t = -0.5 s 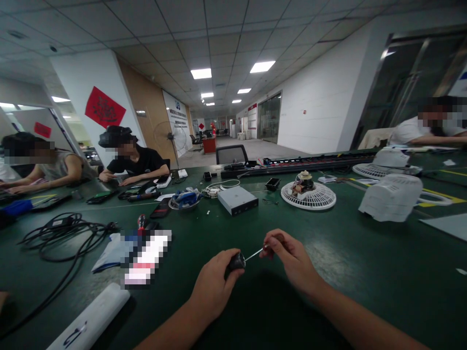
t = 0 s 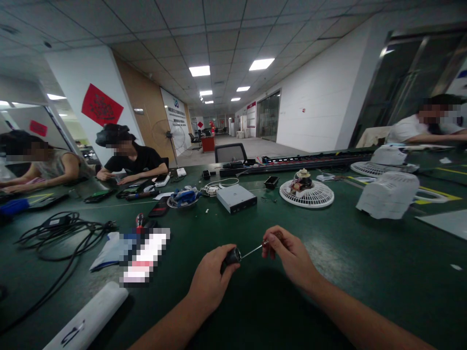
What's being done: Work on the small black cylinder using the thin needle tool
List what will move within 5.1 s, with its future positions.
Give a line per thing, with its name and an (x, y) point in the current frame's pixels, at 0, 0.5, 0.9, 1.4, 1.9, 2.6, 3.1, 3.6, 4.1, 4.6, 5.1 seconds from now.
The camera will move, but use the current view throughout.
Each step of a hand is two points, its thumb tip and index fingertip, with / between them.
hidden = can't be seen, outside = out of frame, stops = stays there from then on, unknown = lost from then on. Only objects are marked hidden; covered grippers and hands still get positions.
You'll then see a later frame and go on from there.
small black cylinder: (232, 257) (231, 253) (231, 256) (232, 259) (231, 259) (230, 263) (239, 275) (243, 281) (241, 280) (230, 261) (231, 262)
thin red-handled needle tool: (263, 245) (260, 242) (259, 246) (259, 246) (259, 247) (265, 254) (266, 263) (263, 270) (264, 269) (271, 239) (262, 247)
small round metal insert: (238, 256) (236, 252) (236, 254) (238, 257) (245, 260) (257, 254) (250, 272) (250, 283) (249, 279) (237, 258) (239, 260)
left hand: (234, 264)/(235, 248) (233, 262)/(235, 247) (234, 264)/(236, 250) (234, 264)/(236, 250) (234, 265)/(237, 250) (232, 270)/(237, 255) (244, 287)/(247, 267) (244, 280)/(254, 275) (249, 287)/(253, 272) (234, 267)/(234, 251) (236, 269)/(237, 253)
right hand: (265, 233)/(263, 242) (264, 236)/(260, 240) (261, 241)/(258, 245) (261, 240)/(258, 244) (260, 240)/(256, 245) (260, 260)/(257, 257) (252, 272)/(253, 270) (253, 280)/(249, 275) (255, 278)/(249, 272) (273, 235)/(265, 235) (266, 238)/(261, 242)

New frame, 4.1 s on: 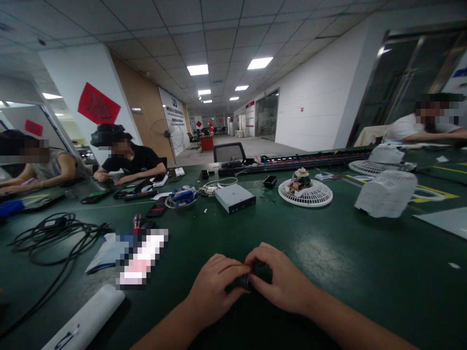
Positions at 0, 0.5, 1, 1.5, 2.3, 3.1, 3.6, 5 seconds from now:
small black cylinder: (239, 281) (228, 261) (230, 263) (229, 261) (230, 262) (230, 263) (227, 264) (239, 279)
thin red-handled needle tool: (263, 269) (270, 239) (261, 247) (260, 246) (262, 246) (260, 250) (277, 242) (265, 264)
small round metal insert: (248, 280) (236, 258) (238, 260) (237, 258) (238, 260) (240, 261) (253, 269) (248, 276)
left hand: (248, 288)/(251, 273) (233, 267)/(233, 251) (235, 270)/(236, 253) (234, 269)/(236, 252) (236, 271)/(237, 253) (236, 272)/(238, 253) (232, 268)/(236, 252) (245, 289)/(249, 271)
right hand: (254, 278)/(248, 272) (272, 235)/(264, 235) (265, 238)/(260, 242) (264, 238)/(259, 242) (264, 237)/(261, 242) (262, 240)/(258, 244) (268, 242)/(265, 248) (249, 274)/(251, 269)

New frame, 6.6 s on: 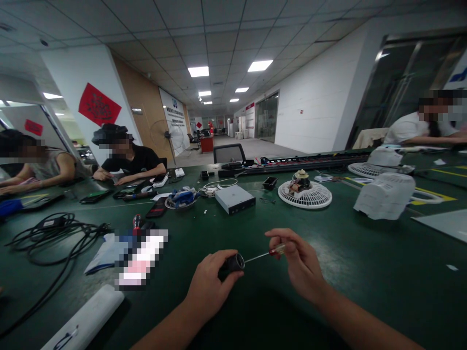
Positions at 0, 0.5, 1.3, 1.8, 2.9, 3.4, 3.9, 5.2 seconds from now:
thin red-handled needle tool: (271, 252) (264, 252) (264, 248) (263, 252) (262, 256) (262, 252) hidden (266, 262)
small round metal insert: (240, 262) (239, 260) (239, 259) (240, 262) (239, 261) (243, 265) (239, 277) (248, 266)
left hand: (238, 274)/(239, 255) (236, 271)/(236, 253) (235, 269)/(237, 253) (236, 271)/(238, 254) (235, 272)/(238, 255) (236, 274)/(239, 257) (232, 271)/(236, 255) (240, 280)/(244, 264)
right hand: (286, 240)/(267, 237) (269, 244)/(262, 251) (267, 240)/(261, 248) (268, 239)/(262, 250) (262, 247)/(259, 256) (263, 241)/(260, 251) (260, 253)/(258, 261) (252, 264)/(250, 264)

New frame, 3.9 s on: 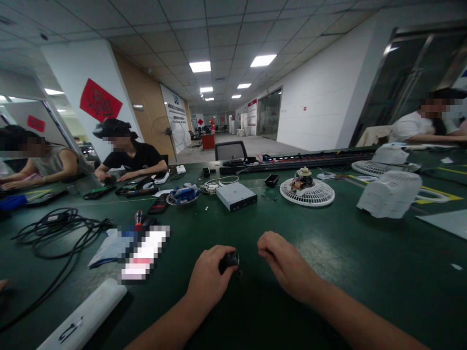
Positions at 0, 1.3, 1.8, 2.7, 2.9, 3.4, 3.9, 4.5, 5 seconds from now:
small black cylinder: (229, 260) (235, 267) (236, 268) (238, 275) (238, 276) (238, 273) (238, 270) (239, 277) (239, 274)
small round metal insert: (239, 273) (248, 262) (245, 266) (246, 273) (245, 275) (246, 272) (246, 268) (247, 276) (248, 274)
left hand: (232, 267)/(236, 252) (240, 276)/(244, 261) (243, 278)/(244, 261) (245, 282)/(249, 269) (244, 281)/(250, 271) (245, 281)/(247, 265) (244, 280)/(245, 264) (246, 280)/(252, 271) (246, 279)/(249, 267)
right hand: (261, 249)/(258, 258) (252, 260)/(250, 260) (248, 263)/(243, 264) (252, 270)/(250, 267) (249, 271)/(246, 272) (252, 272)/(247, 273) (252, 264)/(248, 264) (252, 271)/(250, 267) (259, 273)/(249, 264)

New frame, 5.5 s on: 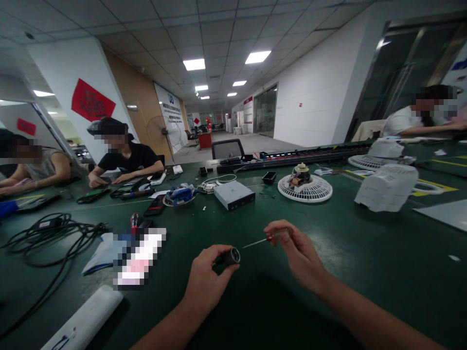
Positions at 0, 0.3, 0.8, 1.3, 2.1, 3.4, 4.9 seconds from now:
small black cylinder: (229, 257) (230, 258) (229, 257) (229, 257) (228, 261) (238, 274) (231, 260)
thin red-handled needle tool: (269, 238) (262, 245) (260, 243) (259, 243) (281, 247) (270, 261) (262, 251)
small round metal insert: (236, 256) (236, 256) (236, 255) (236, 256) (257, 296) (247, 273) (238, 259)
left hand: (233, 264)/(233, 250) (233, 267)/(234, 252) (233, 267)/(235, 251) (233, 267)/(235, 251) (234, 268)/(237, 253) (245, 282)/(248, 265) (236, 268)/(237, 253)
right hand: (279, 231)/(265, 234) (266, 237)/(259, 244) (265, 237)/(259, 244) (263, 237)/(258, 243) (271, 245)/(266, 253) (250, 268)/(249, 272) (265, 248)/(259, 253)

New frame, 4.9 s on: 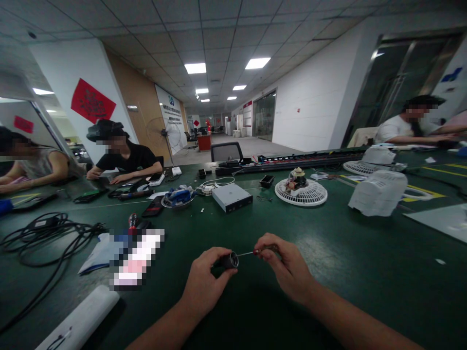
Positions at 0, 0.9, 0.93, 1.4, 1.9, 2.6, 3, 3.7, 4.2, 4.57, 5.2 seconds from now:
small black cylinder: (228, 262) (227, 261) (227, 261) (227, 264) (225, 263) (225, 265) (228, 269) (235, 278) (236, 282) (232, 264) (230, 262)
thin red-handled needle tool: (258, 252) (254, 251) (254, 250) (256, 252) (278, 250) (264, 254) (262, 264) (261, 259) (258, 262) (258, 259) (259, 252)
small round metal insert: (234, 261) (234, 260) (235, 260) (236, 263) (241, 266) (244, 255) (241, 267) (244, 277) (244, 281) (238, 264) (235, 261)
left hand: (232, 269)/(234, 255) (231, 270)/(234, 256) (231, 270)/(234, 255) (231, 271)/(234, 257) (229, 270)/(234, 257) (229, 271)/(234, 258) (234, 274)/(238, 262) (241, 282)/(247, 272) (243, 287)/(249, 275) (236, 273)/(238, 259) (234, 270)/(235, 257)
right hand: (261, 249)/(254, 254) (259, 246)/(254, 251) (259, 245)/(254, 251) (259, 244)/(255, 253) (267, 246)/(263, 253) (251, 258)/(245, 257) (247, 271)/(238, 268) (250, 270)/(247, 268) (250, 278)/(246, 272) (260, 252)/(247, 239) (260, 251)/(258, 254)

